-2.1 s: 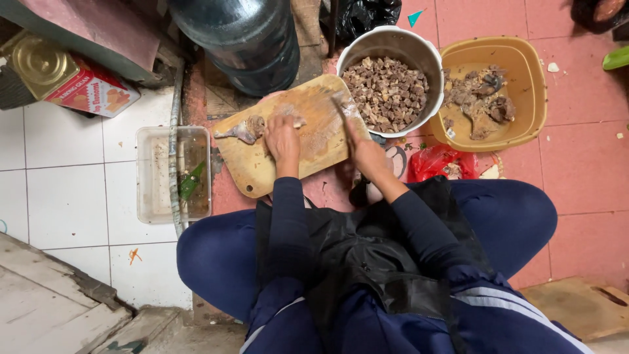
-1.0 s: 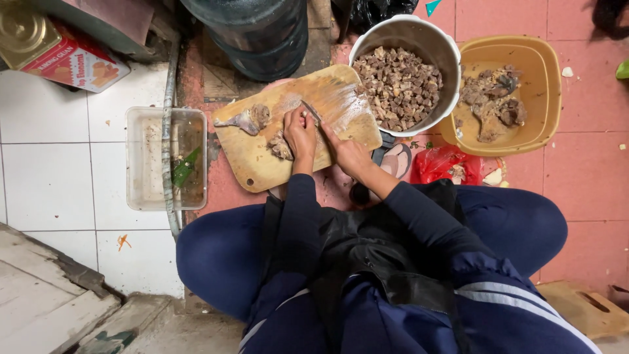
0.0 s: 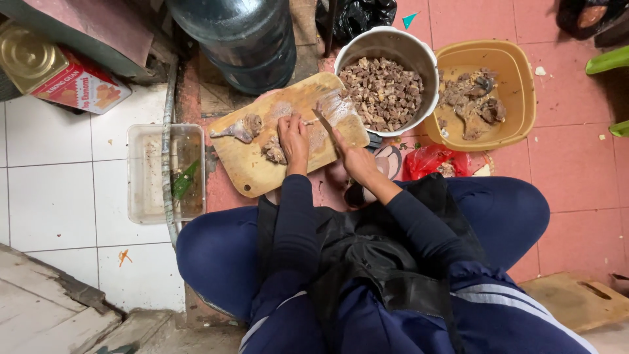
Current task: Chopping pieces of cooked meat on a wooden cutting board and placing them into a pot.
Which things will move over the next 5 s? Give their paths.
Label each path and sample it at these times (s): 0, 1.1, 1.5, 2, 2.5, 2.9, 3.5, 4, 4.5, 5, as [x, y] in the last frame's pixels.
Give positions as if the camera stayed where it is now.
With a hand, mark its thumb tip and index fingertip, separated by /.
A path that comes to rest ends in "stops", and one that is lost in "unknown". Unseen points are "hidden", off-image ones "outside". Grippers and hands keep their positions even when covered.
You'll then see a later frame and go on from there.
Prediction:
kitchen knife: [326, 125] [344, 124] [326, 129] [336, 132] [346, 104] [323, 129] [328, 133] [313, 122] [320, 119] [300, 120]
small cooked meat piece: [304, 122] [317, 114] [309, 115] [308, 119] hidden hidden hidden hidden hidden hidden
thin cooked meat strip: hidden [280, 122] [280, 122] [280, 122] [305, 118] [311, 117] [305, 118] [303, 119] [298, 115] [296, 117]
left hand: [303, 123]/[301, 115] [317, 119]/[316, 119] [314, 118]/[314, 118] [312, 119]/[307, 119] [306, 124]/[305, 121] [312, 119]/[310, 119] [311, 120]/[307, 120] [308, 122]/[306, 118] [298, 118]/[294, 114] [299, 120]/[296, 115]
right hand: [339, 150]/[335, 130] [356, 148]/[353, 133] [350, 150]/[334, 130] [346, 152]/[342, 129] [349, 128]/[348, 106] [343, 154]/[330, 133] [337, 152]/[333, 132] [334, 143]/[319, 124] [341, 145]/[328, 124] [323, 138]/[305, 121]

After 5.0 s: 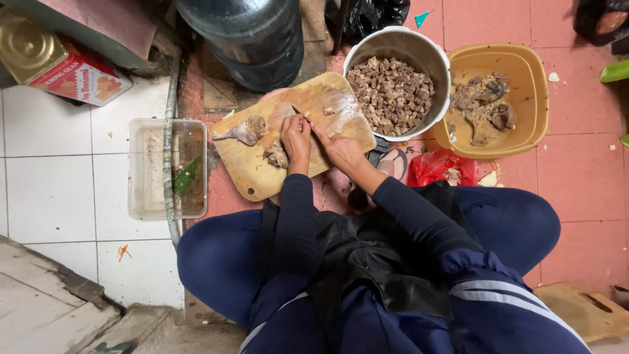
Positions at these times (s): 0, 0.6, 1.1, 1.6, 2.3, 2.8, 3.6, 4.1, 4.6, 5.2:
kitchen knife: [308, 121] [319, 130] [311, 126] [301, 148] [321, 138] [313, 138] [323, 146] [337, 128] [353, 119] [326, 128]
large cooked meat chunk: [276, 154] [276, 154] [276, 154] [279, 151] [301, 136] [299, 133] [305, 130] [278, 136] [325, 117] [308, 123]
left hand: [306, 120]/[304, 116] [305, 121]/[304, 118] [301, 121]/[301, 119] [288, 149]/[268, 142] [311, 137]/[300, 129] [306, 136]/[299, 129] [307, 132]/[301, 127] [286, 133]/[279, 129] [322, 122]/[310, 115] [309, 125]/[303, 117]
right hand: [330, 139]/[313, 122] [344, 153]/[329, 135] [329, 149]/[318, 129] [310, 166]/[308, 161] [341, 164]/[331, 143] [335, 160]/[319, 143] [344, 176]/[336, 156] [347, 150]/[344, 131] [362, 145]/[360, 122] [343, 157]/[334, 137]

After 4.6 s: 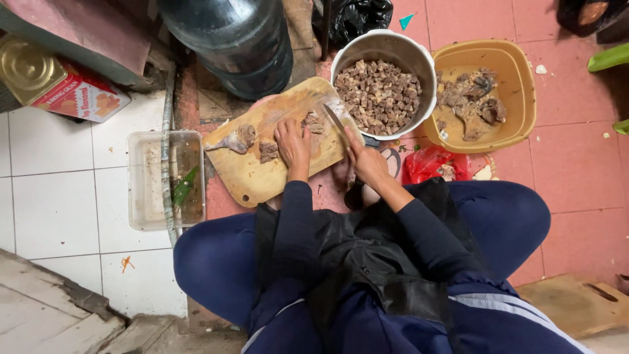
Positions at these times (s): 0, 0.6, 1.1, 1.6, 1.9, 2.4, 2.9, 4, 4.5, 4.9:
kitchen knife: [337, 124] [312, 134] [299, 135] [310, 144] [308, 135] [320, 135] [313, 137] [315, 138] [313, 142] [322, 132]
large cooked meat chunk: [312, 123] [296, 130] [294, 126] [300, 129] [298, 131] [297, 131] [302, 125] [297, 132] stops
left hand: [309, 129]/[297, 122] [297, 132]/[290, 125] [294, 134]/[290, 128] [291, 133]/[288, 127] [292, 135]/[290, 131] [290, 134]/[287, 117] [305, 134]/[304, 128] [303, 136]/[302, 134] [302, 134]/[302, 134] [300, 140]/[301, 135]
right hand: [348, 149]/[345, 126] [330, 161]/[320, 142] [324, 159]/[307, 138] [337, 170]/[322, 150] [335, 163]/[321, 143] [331, 159]/[328, 137] [337, 161]/[320, 143] [338, 161]/[322, 141] [331, 165]/[318, 142] [340, 159]/[327, 137]

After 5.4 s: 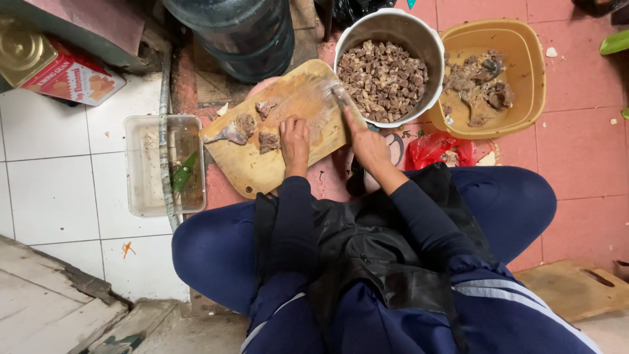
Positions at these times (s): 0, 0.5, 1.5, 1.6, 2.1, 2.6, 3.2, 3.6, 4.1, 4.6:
kitchen knife: [343, 105] [324, 119] [314, 116] [310, 121] [289, 109] [308, 115] [304, 122] [338, 102] [310, 121] [294, 111]
large cooked meat chunk: [297, 120] [312, 115] hidden hidden hidden hidden hidden hidden hidden hidden
cooked meat slice: [264, 108] [264, 108] [288, 112] [289, 112] [281, 113] [289, 109] [286, 113] [286, 111] [294, 109] [288, 114]
left hand: [305, 124]/[306, 121] [319, 121]/[319, 117] [296, 114]/[294, 108] stops
right hand: [360, 135]/[347, 110] [347, 145]/[331, 123] [335, 143]/[324, 123] [332, 145]/[317, 126] [314, 135]/[297, 112] [324, 142]/[315, 119] [327, 150]/[310, 125] [347, 132]/[339, 107] [332, 148]/[316, 126] [319, 138]/[302, 114]

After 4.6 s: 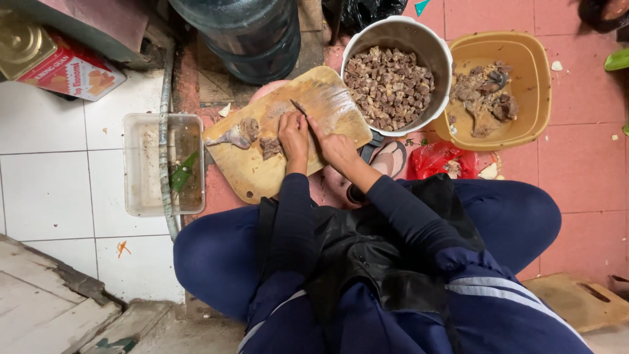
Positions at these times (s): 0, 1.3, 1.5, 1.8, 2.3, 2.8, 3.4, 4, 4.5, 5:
kitchen knife: [304, 113] [375, 91] [334, 112] [311, 129] [317, 136] [309, 135] [302, 136] [305, 134] [314, 138] [328, 119]
squarish brown meat piece: [270, 148] [270, 148] [270, 148] [270, 148] [270, 148] [277, 136] [296, 126] [297, 127] [300, 123] [293, 116]
left hand: [304, 117]/[301, 113] [302, 121]/[301, 116] [302, 121]/[302, 117] [300, 122]/[301, 121] [300, 123]/[301, 123] [285, 134]/[272, 130] [297, 133]/[291, 125] [297, 135]/[293, 126] [296, 136]/[292, 128] [292, 119]/[294, 104]
right hand: [328, 141]/[312, 117] [383, 121]/[378, 93] [352, 139]/[337, 116] [337, 153]/[320, 133] [333, 155]/[326, 134] [321, 155]/[315, 140] [331, 154]/[313, 138] [330, 151]/[312, 134] [331, 156]/[321, 135] [340, 151]/[334, 122]

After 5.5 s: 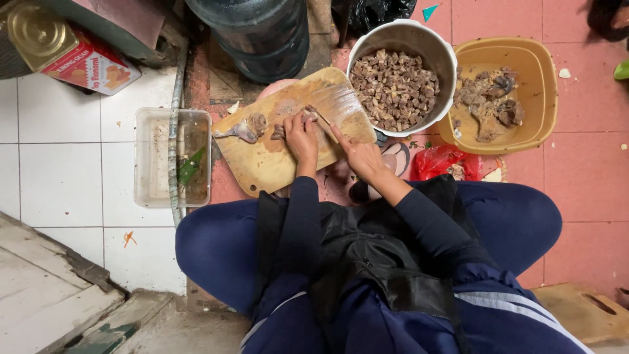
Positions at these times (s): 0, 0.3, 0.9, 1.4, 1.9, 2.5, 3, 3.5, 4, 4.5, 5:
kitchen knife: [326, 121] [320, 123] [322, 126] [342, 136] [323, 125] [337, 118] [321, 120] [333, 125] [323, 127] [325, 128] [315, 129]
left hand: [312, 121]/[305, 113] [310, 119]/[305, 113] [310, 120]/[306, 116] [303, 117]/[300, 102] [312, 126]/[309, 116] [317, 120]/[319, 110] [318, 123]/[317, 115] [316, 122]/[314, 115] [314, 122]/[314, 118] [313, 120]/[313, 119] [292, 126]/[286, 125]
right hand: [349, 146]/[334, 128] [349, 146]/[332, 129] [351, 152]/[335, 132] [356, 154]/[348, 134] [344, 148]/[331, 129] [353, 147]/[344, 122] [340, 145]/[328, 123] [347, 153]/[337, 128] [349, 152]/[333, 133] [348, 156]/[335, 133] [329, 167]/[323, 138]

